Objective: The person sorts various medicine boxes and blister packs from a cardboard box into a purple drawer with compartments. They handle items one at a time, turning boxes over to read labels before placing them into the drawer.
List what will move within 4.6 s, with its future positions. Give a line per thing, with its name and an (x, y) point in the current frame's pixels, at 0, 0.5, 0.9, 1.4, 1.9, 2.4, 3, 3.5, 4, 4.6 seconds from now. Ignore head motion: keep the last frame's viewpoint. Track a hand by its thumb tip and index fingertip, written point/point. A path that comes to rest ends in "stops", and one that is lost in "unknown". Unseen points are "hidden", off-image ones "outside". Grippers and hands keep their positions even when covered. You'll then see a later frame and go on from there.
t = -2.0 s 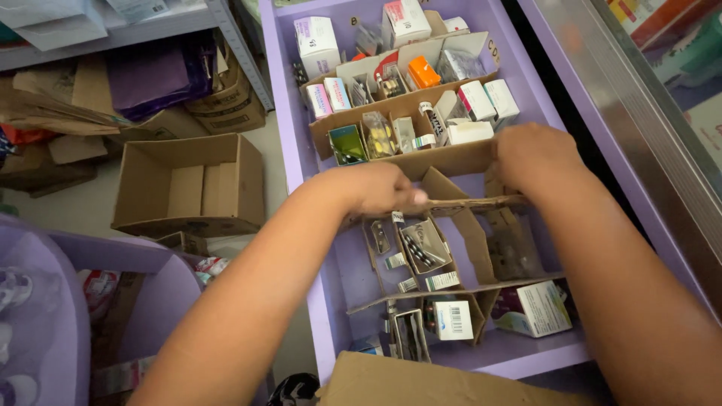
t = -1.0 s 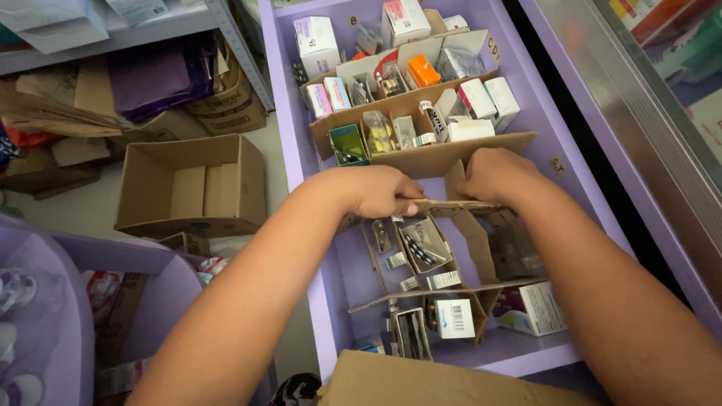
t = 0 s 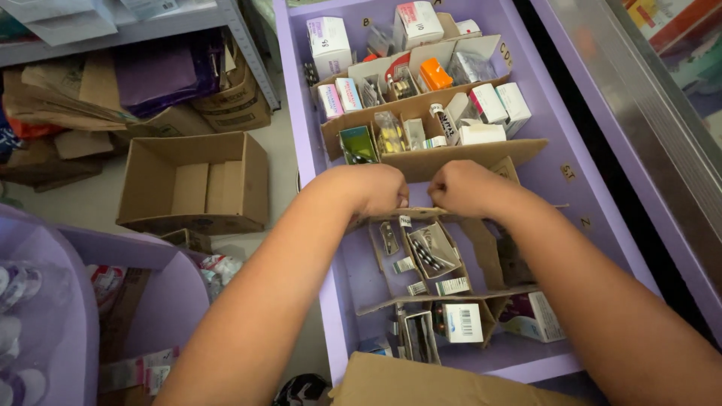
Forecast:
slotted cardboard divider: (456, 169) (453, 171) (452, 171) (454, 182) (459, 178) (455, 183) (455, 181) (461, 173) (456, 184) (456, 184)
left hand: (398, 208)/(398, 207) (398, 208)/(403, 210) (390, 212)/(411, 213) (354, 171)/(355, 172) (346, 181)/(342, 184) (334, 177)/(331, 177) (325, 185)/(321, 183) (364, 186)/(352, 179) (423, 213)/(416, 206) (444, 244)/(442, 235)
right hand: (433, 196)/(434, 194) (440, 202)/(432, 203) (437, 192)/(428, 184) (405, 184)/(411, 181) (391, 186)/(399, 183) (362, 189)/(363, 180) (360, 195)/(354, 191) (376, 193)/(379, 188) (433, 227)/(439, 217) (456, 262)/(457, 247)

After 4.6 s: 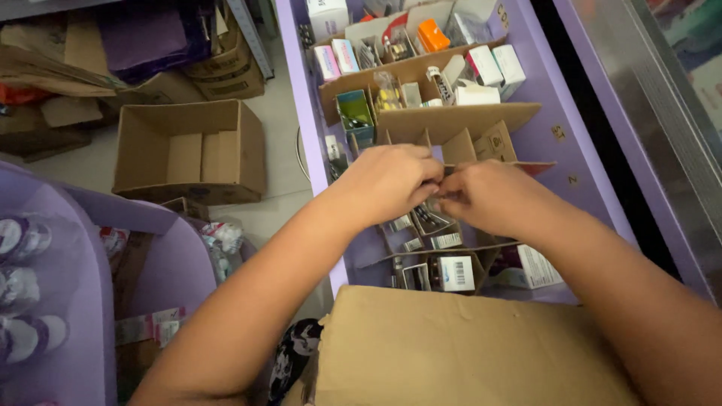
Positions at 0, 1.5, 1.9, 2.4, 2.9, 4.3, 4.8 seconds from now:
white and maroon medicine box: (530, 267) (530, 256) (528, 257) (548, 274) (570, 299) outside outside
left hand: (431, 193)/(431, 184) (486, 251)/(499, 228) (489, 257)/(502, 237) (504, 277)/(510, 252) (506, 316)/(527, 290) outside outside
right hand: (443, 211)/(444, 199) (535, 253)/(556, 243) (521, 261)/(546, 232) (553, 284)/(556, 261) (551, 319)/(549, 283) outside outside

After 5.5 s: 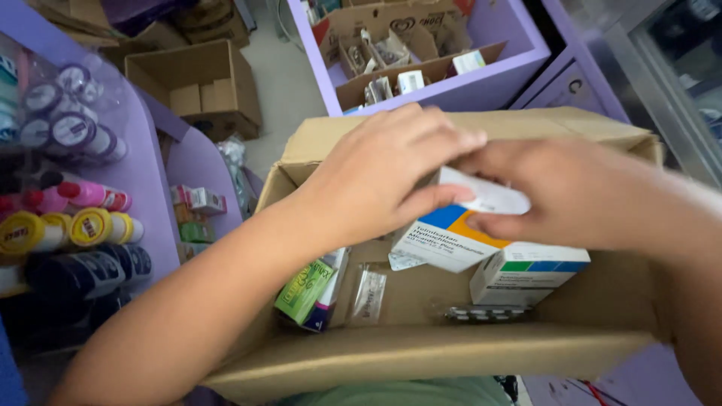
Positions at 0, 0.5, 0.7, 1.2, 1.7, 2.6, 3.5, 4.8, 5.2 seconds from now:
white, blue and orange Micardis Plus box: (457, 223) (494, 149) (468, 150) (519, 140) (554, 74) (524, 37) (539, 48) (527, 30) (515, 45)
left hand: (463, 200)/(475, 141) (478, 169)/(469, 102) (458, 168)/(446, 116) (467, 190)/(488, 111) (469, 166)/(481, 86) (462, 127)/(456, 55) (492, 191)/(496, 59) (483, 156)/(498, 41) (495, 170)/(519, 60)
right hand: (479, 227)/(465, 178) (536, 115)/(512, 73) (509, 131)/(488, 84) (559, 113)/(546, 59) (622, 36)/outside (598, 25)/outside (644, 13)/outside (585, 12)/(516, 22) (539, 34)/(482, 56)

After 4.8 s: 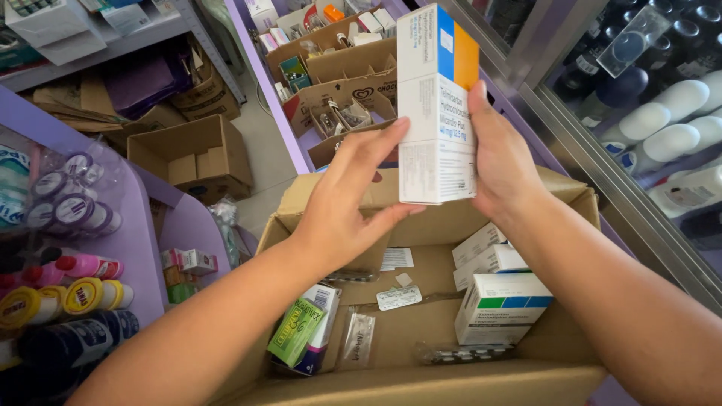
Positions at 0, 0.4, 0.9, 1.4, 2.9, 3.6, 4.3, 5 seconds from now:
white, blue and orange Micardis Plus box: (437, 107) (430, 119) (431, 143) (447, 111) (383, 125) (397, 145) (433, 99) (419, 121)
left hand: (417, 211)/(403, 123) (427, 223)/(417, 137) (436, 234)/(415, 173) (401, 197)/(385, 146) (374, 170)/(348, 121) (358, 179)/(363, 128) (382, 165)/(354, 126) (382, 175)/(353, 139)
right hand: (483, 88)/(435, 98) (454, 107)/(414, 126) (458, 107)/(414, 125) (468, 138)/(475, 79) (409, 169)/(439, 127) (427, 164)/(441, 122) (496, 109)/(530, 63) (459, 125)/(489, 62)

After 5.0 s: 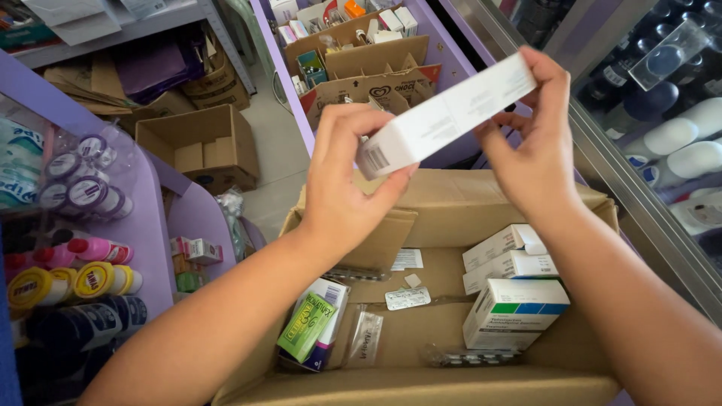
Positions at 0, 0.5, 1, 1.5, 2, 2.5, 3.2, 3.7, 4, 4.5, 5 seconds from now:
white, blue and orange Micardis Plus box: (447, 115) (418, 148) (427, 143) (433, 100) (430, 96) (431, 97) (427, 122) (424, 119) (423, 116) (438, 113) (453, 97)
left hand: (407, 167)/(383, 128) (411, 176)/(412, 125) (386, 164)/(381, 112) (387, 148)/(363, 104) (377, 138)/(356, 91) (386, 135)/(361, 85) (379, 150)/(383, 97) (380, 152)/(378, 98) (384, 147)/(378, 95) (389, 141)/(377, 97) (393, 140)/(389, 111)
right hand: (484, 122)/(520, 60) (439, 163)/(433, 119) (444, 158)/(453, 112) (448, 134)/(491, 86) (456, 124)/(524, 42) (492, 94)/(517, 81) (446, 148)/(456, 95) (462, 144)/(462, 108) (453, 142)/(458, 113) (457, 141)/(480, 106) (492, 94)/(513, 71)

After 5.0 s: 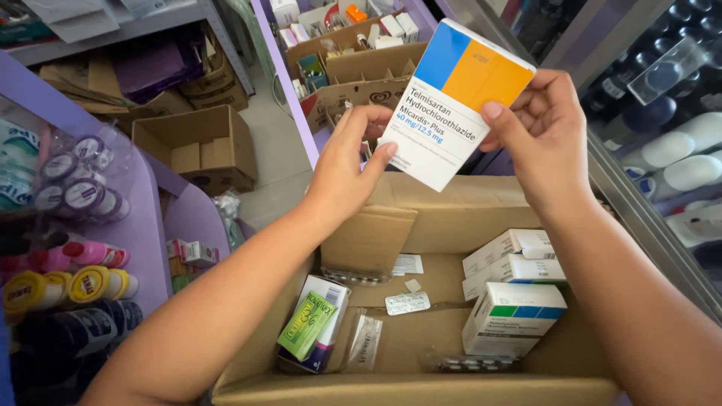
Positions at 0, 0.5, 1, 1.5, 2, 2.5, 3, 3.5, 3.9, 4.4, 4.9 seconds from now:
white, blue and orange Micardis Plus box: (453, 106) (447, 38) outside outside (458, 15) (460, 21) (461, 33) (450, 55) (446, 62) (444, 58) (448, 55)
slotted cardboard divider: (368, 71) (368, 71) (368, 71) (368, 71) (368, 71) (368, 71) (368, 71) (368, 71) outside outside outside
left hand: (393, 148)/(389, 119) (394, 90)/(386, 65) (381, 17)/(375, 10) (394, 8)/(394, 1) (434, 44)/(428, 37) (428, 73)/(441, 59) (441, 83)/(437, 60) (443, 83)/(428, 69) (440, 89)/(426, 87) (423, 105)/(418, 100) (408, 104)/(406, 104)
right hand: (492, 104)/(513, 82) (480, 15)/outside outside outside (466, 6)/(485, 8) (468, 24)/(485, 21) (467, 34)/(478, 11) (455, 61)/(469, 61) (452, 69)/(464, 72) (452, 64)/(459, 60) (450, 89)/(443, 85)

